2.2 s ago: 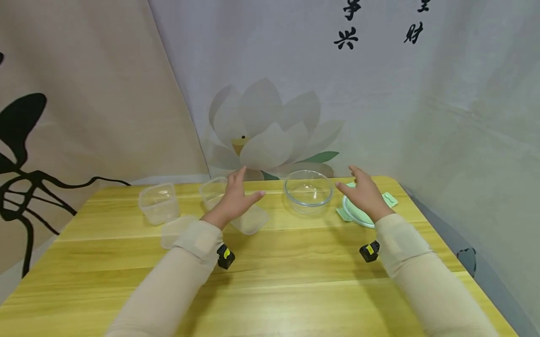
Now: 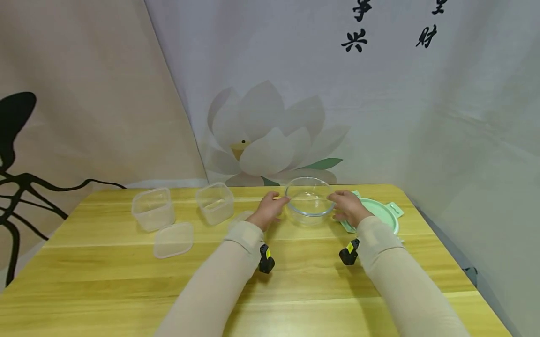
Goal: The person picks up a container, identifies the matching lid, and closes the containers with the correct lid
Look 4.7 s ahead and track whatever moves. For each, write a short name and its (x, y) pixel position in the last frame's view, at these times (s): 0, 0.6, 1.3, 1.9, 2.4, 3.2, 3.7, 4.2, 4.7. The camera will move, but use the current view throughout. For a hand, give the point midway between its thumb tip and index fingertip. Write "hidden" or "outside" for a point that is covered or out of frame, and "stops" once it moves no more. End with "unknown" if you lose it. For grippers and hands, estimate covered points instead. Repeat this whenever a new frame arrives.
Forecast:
round glass bowl: (310, 200) (310, 200) (310, 200) (311, 201) (309, 198) (305, 203) (295, 214) (293, 223) (289, 234)
left hand: (280, 195) (283, 196) (285, 198) (286, 199) (283, 196) (273, 203) (264, 213) (261, 224) (257, 235)
right hand: (327, 194) (323, 197) (327, 198) (328, 197) (327, 192) (324, 197) (317, 209) (314, 218) (311, 226)

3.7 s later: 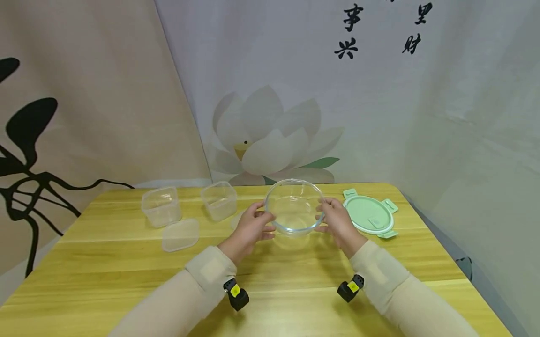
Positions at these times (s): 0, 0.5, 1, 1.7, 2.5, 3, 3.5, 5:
round glass bowl: (294, 208) (292, 216) (288, 226) (284, 236) (283, 242) stops
left hand: (265, 208) (262, 217) (259, 227) (253, 239) (252, 244) stops
right hand: (315, 204) (312, 211) (309, 219) (304, 229) (304, 236) stops

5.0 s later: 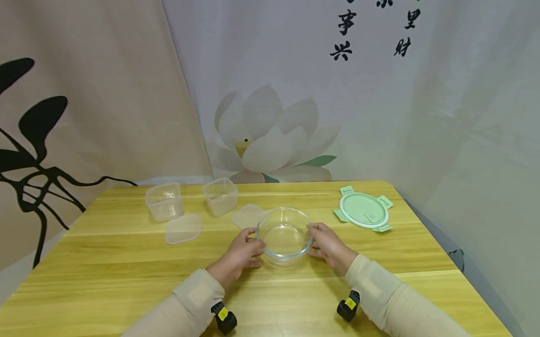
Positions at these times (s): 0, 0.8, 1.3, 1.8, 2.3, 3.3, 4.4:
right hand: (303, 229) (304, 228) (313, 218) (336, 206) (354, 204) (383, 203) (391, 199)

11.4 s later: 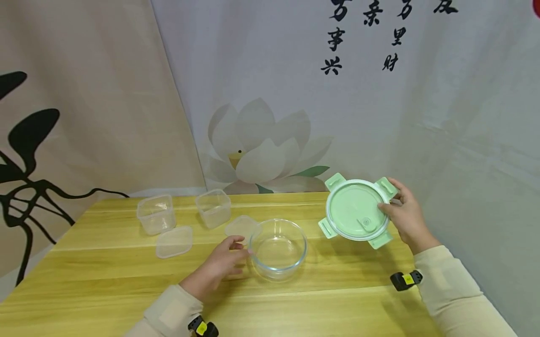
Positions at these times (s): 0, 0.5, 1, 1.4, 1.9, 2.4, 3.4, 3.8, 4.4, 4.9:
round green lid with four flaps: (357, 211) (347, 205) (326, 205) (312, 206) (294, 212) (283, 212) (283, 208) (281, 206) (278, 204) (279, 212)
left hand: (243, 244) (236, 228) (240, 218) (247, 212) (259, 210) (256, 214) (255, 216) (253, 216) (246, 215) (247, 221)
right hand: (378, 189) (368, 183) (346, 182) (333, 183) (314, 187) (304, 186) (306, 188) (299, 199) (310, 192) (300, 203)

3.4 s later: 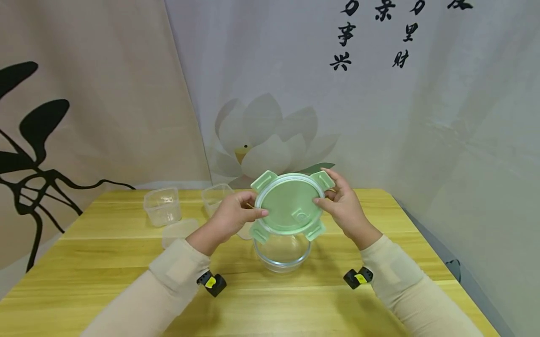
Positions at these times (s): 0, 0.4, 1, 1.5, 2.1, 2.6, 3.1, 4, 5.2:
round green lid with four flaps: (289, 204) (287, 201) (284, 199) (285, 207) (285, 213) (288, 216) (287, 218) (289, 213) (279, 219)
left hand: (262, 211) (259, 211) (253, 210) (253, 216) (258, 223) (259, 225) (256, 224) (245, 214) (245, 220)
right hand: (312, 184) (306, 195) (316, 189) (306, 199) (298, 207) (300, 211) (301, 211) (308, 207) (299, 213)

